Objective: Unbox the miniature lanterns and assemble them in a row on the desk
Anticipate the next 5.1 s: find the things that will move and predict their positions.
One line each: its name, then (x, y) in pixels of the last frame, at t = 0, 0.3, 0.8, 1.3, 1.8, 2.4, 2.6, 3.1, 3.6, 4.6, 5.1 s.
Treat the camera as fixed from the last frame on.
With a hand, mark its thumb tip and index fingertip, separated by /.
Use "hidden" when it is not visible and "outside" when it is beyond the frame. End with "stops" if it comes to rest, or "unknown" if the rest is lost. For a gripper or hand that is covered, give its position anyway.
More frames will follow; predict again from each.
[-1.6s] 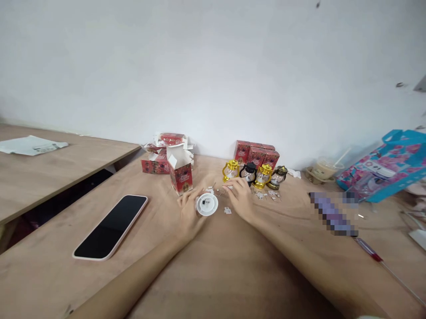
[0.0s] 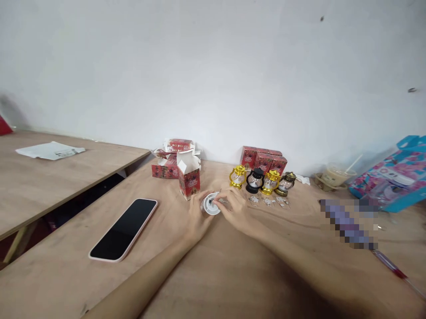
white miniature lantern: (212, 205) (210, 203) (206, 198) (210, 200) (218, 209) (220, 210) (218, 208) (223, 212) (217, 207) (224, 220) (224, 220)
small white battery cover: (235, 216) (235, 216) (235, 216) (235, 216) (235, 216) (235, 216) (235, 216) (235, 216) (234, 215) (227, 222) (227, 221)
left hand: (215, 208)/(209, 193) (213, 207)/(206, 191) (207, 203)/(202, 187) (211, 206)/(207, 190) (220, 214)/(219, 198) (218, 214)/(220, 201) (218, 213)/(217, 198) (221, 216)/(220, 202) (218, 211)/(215, 199) (229, 225)/(227, 209) (227, 223)/(225, 210)
right hand: (216, 200)/(215, 201) (222, 195)/(219, 194) (219, 197)/(213, 196) (226, 188)/(229, 184) (227, 208)/(224, 210) (225, 227)/(216, 213) (229, 222)/(218, 208) (234, 236)/(235, 220) (230, 220)/(232, 213) (230, 229)/(228, 229) (232, 229)/(228, 228)

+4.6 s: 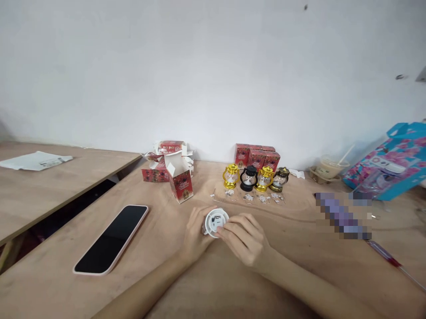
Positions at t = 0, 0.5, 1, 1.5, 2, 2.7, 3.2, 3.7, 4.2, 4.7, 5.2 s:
white miniature lantern: (216, 222) (216, 222) (216, 223) (217, 223) (220, 229) (220, 223) (220, 223) (223, 227) (190, 199) (196, 201) (196, 202)
left hand: (221, 227)/(218, 211) (219, 226)/(217, 212) (221, 228)/(218, 212) (223, 228)/(219, 215) (222, 231)/(220, 215) (222, 229)/(222, 210) (221, 227)/(221, 211) (224, 228)/(221, 211) (197, 201)/(187, 190) (200, 205)/(194, 193) (201, 206)/(194, 194)
right hand: (220, 232)/(218, 232) (223, 231)/(218, 231) (224, 233)/(219, 231) (224, 230)/(219, 231) (217, 231)/(221, 212) (215, 236)/(219, 223) (216, 235)/(220, 224) (231, 208)/(231, 204) (211, 199)/(207, 198) (212, 201)/(210, 202) (219, 208)/(215, 209)

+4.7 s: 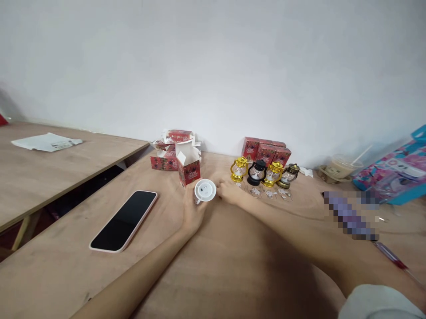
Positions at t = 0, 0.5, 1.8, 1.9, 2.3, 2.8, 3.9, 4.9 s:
white miniature lantern: (205, 191) (205, 191) (214, 197) (215, 199) (217, 204) (218, 204) (210, 197) (214, 195)
left hand: (208, 195)/(203, 182) (209, 195)/(204, 183) (217, 201)/(212, 189) (218, 202)/(213, 189) (222, 206)/(218, 190) (222, 206)/(219, 193) (206, 189)/(201, 189) (209, 189)/(206, 188)
right hand: (219, 192)/(217, 193) (225, 199)/(221, 200) (235, 186)/(233, 183) (234, 190)/(232, 187) (228, 202)/(223, 200) (227, 205)/(220, 203) (240, 204)/(232, 202) (240, 188)/(238, 191)

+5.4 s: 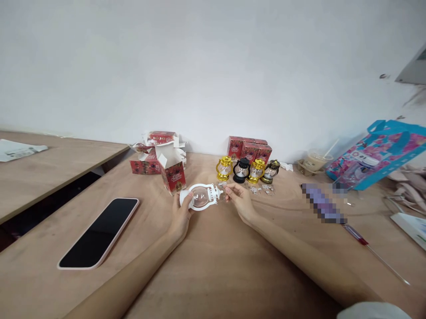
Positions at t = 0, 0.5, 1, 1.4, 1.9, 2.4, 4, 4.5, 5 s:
white miniature lantern: (200, 197) (201, 196) (202, 198) (202, 197) (202, 198) (206, 199) (212, 209) (225, 202) (234, 187)
red lantern box: (172, 171) (172, 171) (172, 171) (172, 171) (172, 171) (172, 171) (173, 174) (193, 194) (220, 221)
left hand: (194, 192)/(189, 192) (194, 192)/(189, 194) (195, 192)/(193, 193) (195, 192)/(192, 190) (196, 193)/(193, 193) (199, 195)/(193, 195) (176, 183)/(157, 170) unknown
right hand: (225, 188)/(225, 191) (224, 188)/(224, 191) (222, 189)/(221, 191) (224, 188)/(222, 186) (223, 189)/(222, 188) (222, 196)/(222, 193) (222, 193)/(208, 201) (256, 197)/(212, 194) (237, 186)/(229, 180)

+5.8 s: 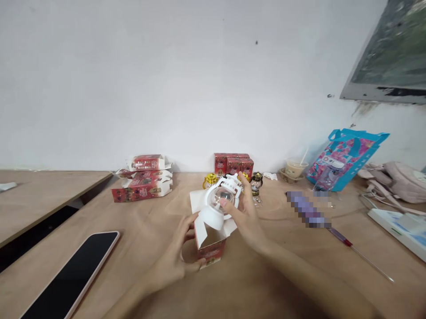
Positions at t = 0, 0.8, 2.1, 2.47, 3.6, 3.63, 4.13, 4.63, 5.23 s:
white miniature lantern: (219, 204) (213, 220) hidden hidden hidden hidden hidden hidden hidden
red lantern box: (210, 241) (213, 235) (204, 245) (203, 243) (219, 166) (219, 165) (214, 169) stops
gold miniature lantern: (210, 181) (210, 181) (210, 181) (210, 181) (210, 181) (210, 181) (207, 185) (170, 222) (157, 213)
left hand: (207, 257)/(202, 212) (205, 251)/(194, 212) (204, 251)/(191, 216) (203, 248)/(194, 215) (182, 219)/(183, 218) (182, 219)/(182, 218) (183, 221)/(182, 218) (176, 214)/(180, 213) (169, 212)/(165, 204)
right hand: (221, 197)/(237, 170) (208, 228)/(207, 221) (212, 226)/(195, 225) (212, 234)/(196, 222) (223, 166)/(221, 157) (224, 165)/(221, 157) (209, 182)/(209, 174) (180, 258)/(171, 253) (203, 231)/(197, 223)

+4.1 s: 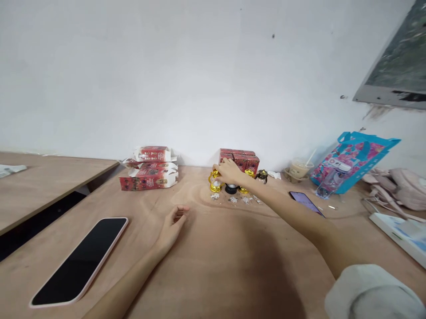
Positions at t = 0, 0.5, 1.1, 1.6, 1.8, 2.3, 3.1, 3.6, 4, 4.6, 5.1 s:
gold miniature lantern: (215, 181) (179, 213) (168, 204) (190, 213) (191, 212) (191, 212) (191, 216) (190, 219) (195, 222) (200, 225) (197, 219)
left hand: (190, 214)/(189, 211) (184, 207)/(186, 206) (178, 205)/(172, 197) (195, 219)/(186, 201) (195, 219)/(187, 202) (196, 220)/(188, 203) (197, 224)/(191, 207) (198, 227)/(192, 208) (201, 231)/(195, 209) (205, 234)/(199, 213) (201, 228)/(194, 210)
right hand: (216, 178)/(215, 170) (186, 249)/(178, 243) (208, 225)/(202, 217) (217, 239)/(210, 226) (215, 238)/(210, 233) (217, 232)/(213, 231) (213, 231)/(216, 231) (214, 231)/(215, 232) (219, 218)/(216, 222) (209, 228)/(204, 228) (220, 213)/(217, 215)

